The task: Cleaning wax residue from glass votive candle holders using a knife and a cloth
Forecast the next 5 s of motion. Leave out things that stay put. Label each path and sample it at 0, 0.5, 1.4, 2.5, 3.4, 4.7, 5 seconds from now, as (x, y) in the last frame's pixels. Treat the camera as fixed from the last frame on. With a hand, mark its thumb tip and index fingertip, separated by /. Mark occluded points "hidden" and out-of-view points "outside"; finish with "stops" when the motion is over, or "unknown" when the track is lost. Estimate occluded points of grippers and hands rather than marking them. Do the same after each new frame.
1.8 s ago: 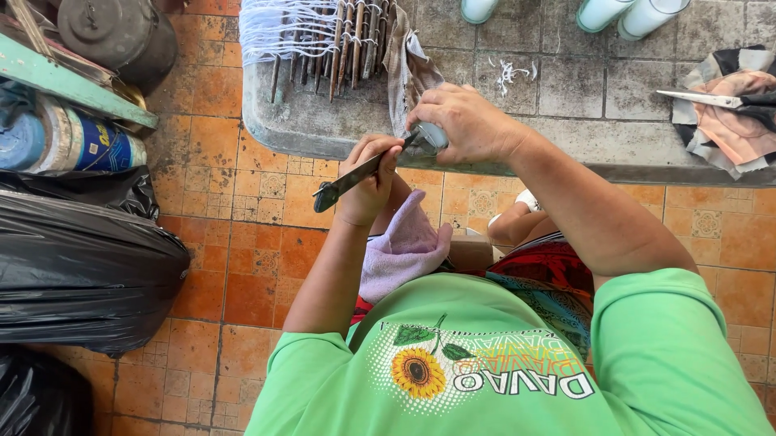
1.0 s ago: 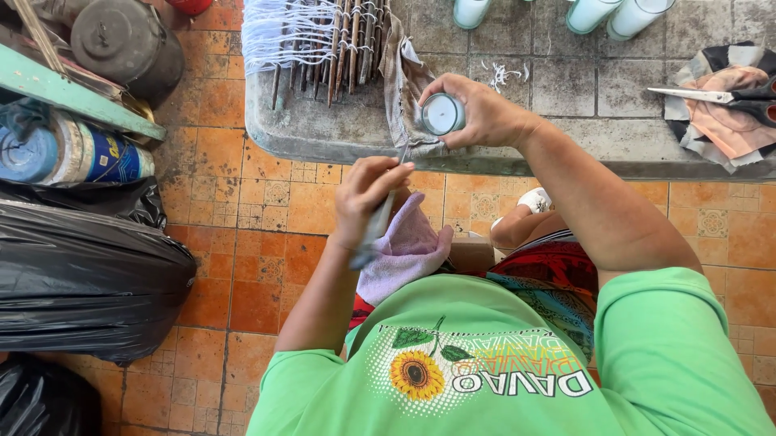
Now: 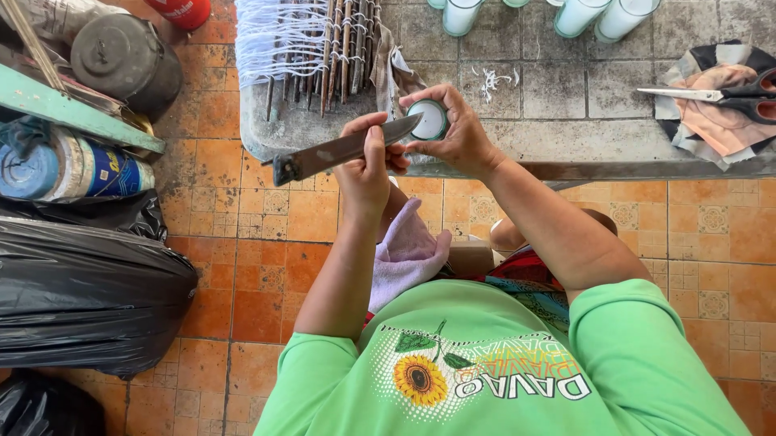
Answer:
large dark-handled knife: (343, 149) (359, 142) (368, 136) (366, 135) (375, 162) (400, 74) (376, 109)
glass votive with white candle: (426, 120) (431, 120) (433, 120) (461, 118) (438, 128) (501, 113) (496, 112)
left hand: (372, 129)/(380, 118) (387, 121)/(396, 113) (401, 119)/(410, 117) (416, 118)/(416, 105) (418, 133)/(421, 132) (446, 67)/(450, 63) (421, 96)/(426, 88)
right hand: (400, 150)/(412, 98) (404, 144)/(420, 98) (410, 140)/(422, 103) (446, 151)/(447, 99) (428, 159)/(423, 123) (491, 142)/(466, 66) (487, 157)/(483, 97)

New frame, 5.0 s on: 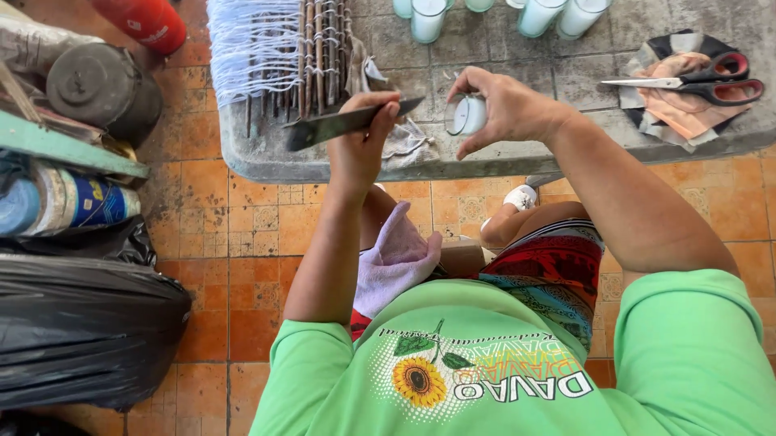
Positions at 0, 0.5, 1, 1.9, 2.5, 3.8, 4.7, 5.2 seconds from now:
large dark-handled knife: (349, 121) (318, 183) (314, 180) (315, 175) (367, 221) (390, 218) (561, 106) (551, 116)
glass votive with white candle: (467, 115) (386, 143) (388, 142) (395, 151) (461, 131) (452, 152) (570, 209) (533, 212)
stained grey rag: (400, 133) (400, 133) (400, 133) (400, 133) (400, 133) (400, 133) (400, 133) (442, 138)
left hand: (392, 105)/(396, 98) (349, 161)/(352, 153) (344, 158)/(350, 153) (350, 160)/(356, 161) (394, 199)/(404, 189) (422, 179)/(427, 168) (548, 125)/(550, 86) (390, 134)/(386, 138)
right hand: (462, 159)/(453, 102) (396, 166)/(363, 140) (398, 165)/(364, 146) (403, 171)/(368, 145) (442, 162)/(446, 106) (428, 156)/(460, 130) (620, 181)/(552, 180) (583, 182)/(512, 184)

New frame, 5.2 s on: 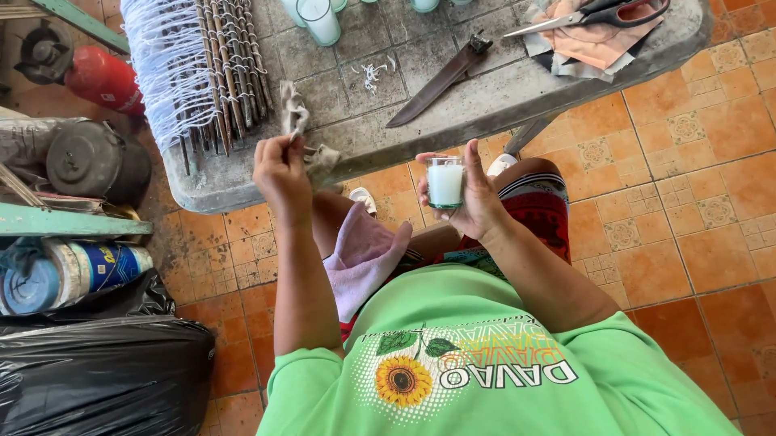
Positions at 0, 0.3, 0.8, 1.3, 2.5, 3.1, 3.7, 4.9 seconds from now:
glass votive with white candle: (445, 183) (442, 191) (443, 208) (442, 191) (434, 205) (429, 192) (430, 169) (427, 153)
stained grey rag: (306, 136) (444, 209) (385, 173) (339, 177) (406, 233) (400, 215) (408, 197) (417, 198)
left hand: (300, 142)/(297, 147) (434, 198)/(429, 180) (350, 152)/(353, 174) (312, 160)/(316, 159) (426, 195)/(429, 183) (409, 182)/(417, 167) (401, 158)/(408, 152) (391, 141)/(410, 145)
right hand: (479, 142)/(420, 161) (449, 148)/(418, 162) (467, 166)/(419, 188) (418, 205)/(424, 168) (452, 172)/(420, 205) (439, 155)/(424, 202) (459, 172)/(419, 150) (436, 188)/(421, 123)

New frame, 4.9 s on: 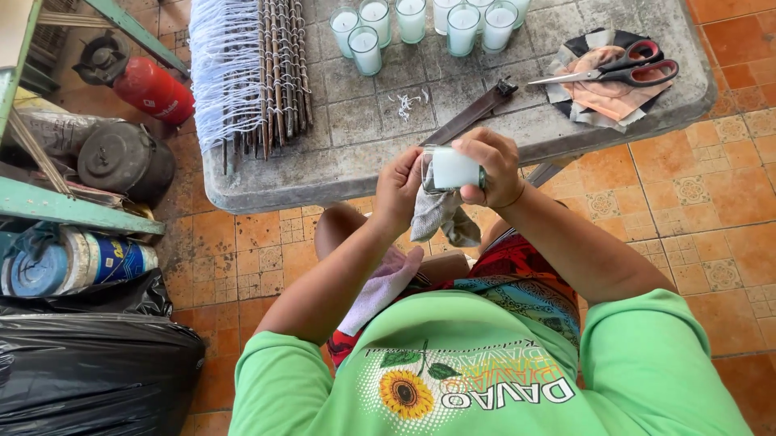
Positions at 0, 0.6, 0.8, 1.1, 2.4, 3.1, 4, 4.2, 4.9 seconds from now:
large dark-handled knife: (469, 115) (469, 115) (469, 115) (469, 115) (469, 115) (469, 115) (310, 182) (317, 220) (283, 190)
glass votive with white candle: (456, 168) (448, 157) (460, 171) (483, 152) (444, 190) (474, 203) (370, 134) (362, 147) (356, 154)
stained grey rag: (439, 213) (428, 198) (427, 222) (413, 215) (382, 217) (326, 133) stops
left hand: (422, 158)/(439, 163) (413, 147)/(426, 143) (434, 179)/(444, 182) (396, 183)/(403, 182) (365, 186)/(366, 183) (451, 131)/(444, 121) (343, 168)/(337, 168) (346, 214)/(344, 205) (323, 169)/(320, 164)
right hand: (461, 200)/(453, 143) (465, 161)/(446, 134) (468, 192)/(459, 150) (505, 130)/(465, 138) (458, 216)/(452, 170) (457, 222)/(460, 182) (348, 151)/(356, 121) (350, 169)/(349, 135) (341, 173)/(354, 136)

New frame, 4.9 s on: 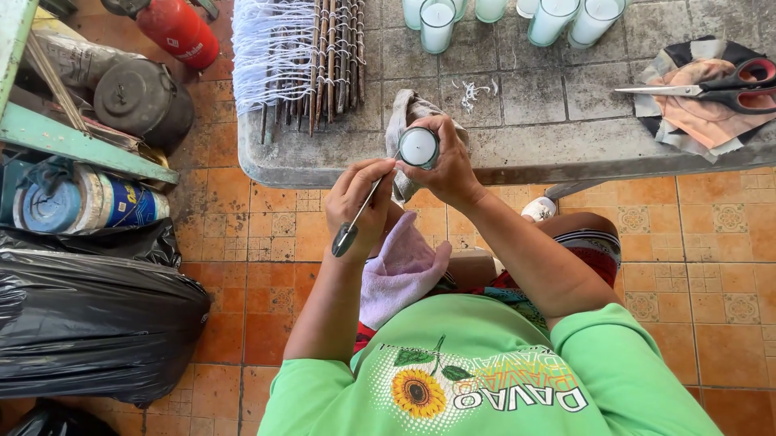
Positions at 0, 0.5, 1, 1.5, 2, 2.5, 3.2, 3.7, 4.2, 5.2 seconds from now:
large dark-handled knife: (366, 203) (376, 200) (368, 176) (402, 256) (369, 175) (391, 168) (326, 154) (329, 210) (378, 198) (382, 229)
glass votive with white candle: (418, 148) (418, 149) (421, 149) (418, 143) (414, 148) (416, 149) (419, 141) (414, 140) (421, 143) (427, 132)
left hand: (394, 170)/(393, 165) (401, 167)/(403, 162) (399, 160)/(398, 157) (424, 249)/(429, 244) (397, 155)/(396, 149) (404, 149)/(407, 150) (359, 155)/(362, 154) (352, 182)/(357, 170) (400, 162)/(402, 154) (403, 203)/(403, 196)
right hand: (398, 167)/(420, 127) (401, 165)/(415, 129) (414, 170)/(403, 130) (415, 170)/(402, 122) (412, 173)/(400, 128) (407, 173)/(398, 123) (409, 167)/(410, 122) (400, 161)/(414, 117) (400, 161)/(433, 120) (412, 158)/(421, 112)

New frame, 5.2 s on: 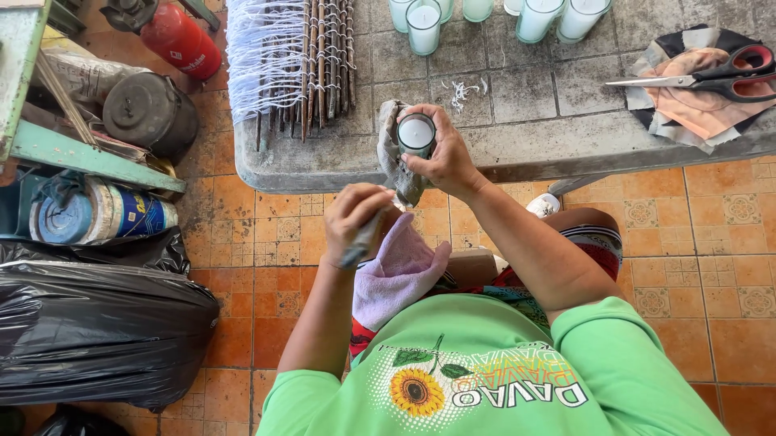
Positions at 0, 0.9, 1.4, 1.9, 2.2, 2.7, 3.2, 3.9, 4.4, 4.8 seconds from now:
large dark-handled knife: (369, 230) (308, 191) (405, 203) (365, 178) (342, 193) (322, 209) (344, 207) (297, 202) (541, 139) (575, 105)
glass votive with white candle: (416, 133) (427, 126) (439, 129) (436, 129) (431, 129) (411, 172) (413, 176) (456, 137) (582, 214) (571, 213)
stained grey rag: (394, 148) (394, 148) (394, 148) (394, 148) (394, 148) (394, 148) (394, 148) (394, 148) (394, 148) (501, 169)
left hand: (393, 204)/(391, 197) (328, 178)/(326, 167) (435, 203)/(439, 162) (385, 148)/(386, 136) (362, 175)/(364, 166) (348, 193)/(357, 189) (365, 193)/(371, 190) (299, 190)/(301, 180) (528, 161)/(549, 125) (435, 95)/(434, 98)
right hand: (402, 159)/(409, 114) (429, 129)/(428, 88) (475, 101)/(426, 90) (468, 101)/(424, 93) (437, 125)/(433, 92) (408, 184)/(393, 165) (413, 186)/(394, 167) (440, 162)/(445, 107) (626, 202)/(562, 187) (600, 215)/(562, 177)

